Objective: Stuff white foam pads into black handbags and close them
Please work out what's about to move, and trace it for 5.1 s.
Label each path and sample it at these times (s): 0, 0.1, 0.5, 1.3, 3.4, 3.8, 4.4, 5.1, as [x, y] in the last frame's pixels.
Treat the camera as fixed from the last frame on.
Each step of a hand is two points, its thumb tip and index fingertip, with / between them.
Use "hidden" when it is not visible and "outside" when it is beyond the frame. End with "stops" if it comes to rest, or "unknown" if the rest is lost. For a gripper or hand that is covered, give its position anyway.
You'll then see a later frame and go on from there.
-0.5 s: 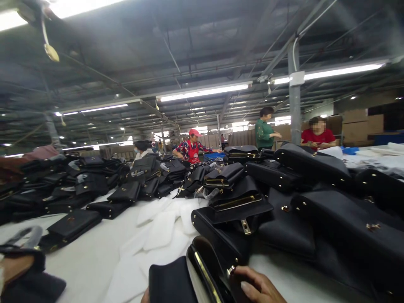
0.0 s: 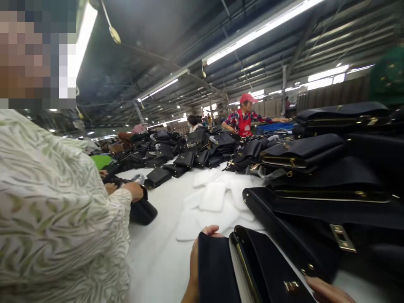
black handbag with gold clasp: [250, 265] [250, 267] [274, 292] hidden outside outside outside outside
white foam pad: [213, 196] [213, 196] [213, 196] [213, 196] [213, 196] [213, 196] [213, 196] [217, 216]

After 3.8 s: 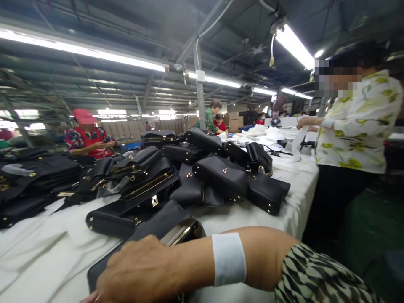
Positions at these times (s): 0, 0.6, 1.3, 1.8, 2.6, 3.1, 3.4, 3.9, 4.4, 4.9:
black handbag with gold clasp: [155, 248] [162, 279] [159, 270] [164, 275] outside outside outside outside [168, 279] [161, 278]
white foam pad: [63, 261] [63, 261] [17, 300] [55, 240] [140, 252] [147, 277] [147, 266] [144, 244] [160, 220] [169, 241]
right hand: outside/[115, 297] [188, 218]/[193, 219] [166, 254]/[164, 252] [148, 260]/[137, 254] [156, 241]/[146, 215] [155, 251]/[154, 247] [172, 212]/[156, 216] [159, 225]/[156, 220] [174, 205]/[167, 204] [177, 229]/[182, 222]

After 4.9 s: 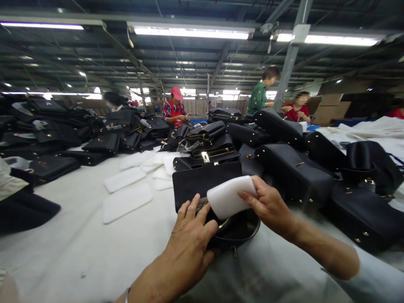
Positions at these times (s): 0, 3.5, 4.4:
black handbag with gold clasp: [218, 217] [213, 226] [215, 217]
left hand: [211, 250]/[216, 235] [207, 211]/[217, 204] [200, 204]/[202, 206]

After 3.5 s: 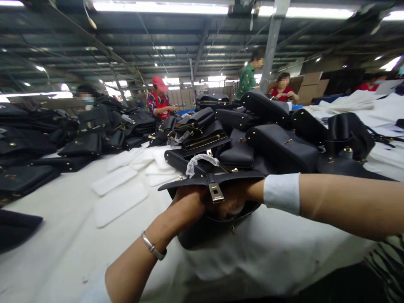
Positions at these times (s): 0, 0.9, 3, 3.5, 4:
black handbag with gold clasp: [211, 210] [213, 202] [228, 191] [232, 188] [229, 183]
left hand: [205, 198]/[214, 190] [196, 192]/[198, 194] unknown

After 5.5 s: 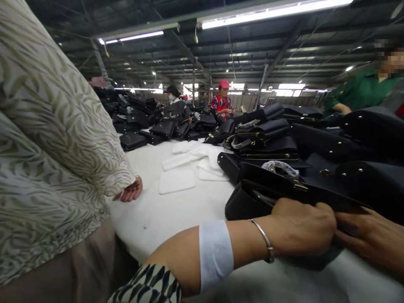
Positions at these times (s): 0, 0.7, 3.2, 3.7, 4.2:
black handbag with gold clasp: [287, 215] [308, 225] outside outside hidden
left hand: [328, 230]/[323, 222] [287, 204]/[283, 203] unknown
right hand: [331, 233]/[326, 227] [338, 236]/[341, 243] outside unknown

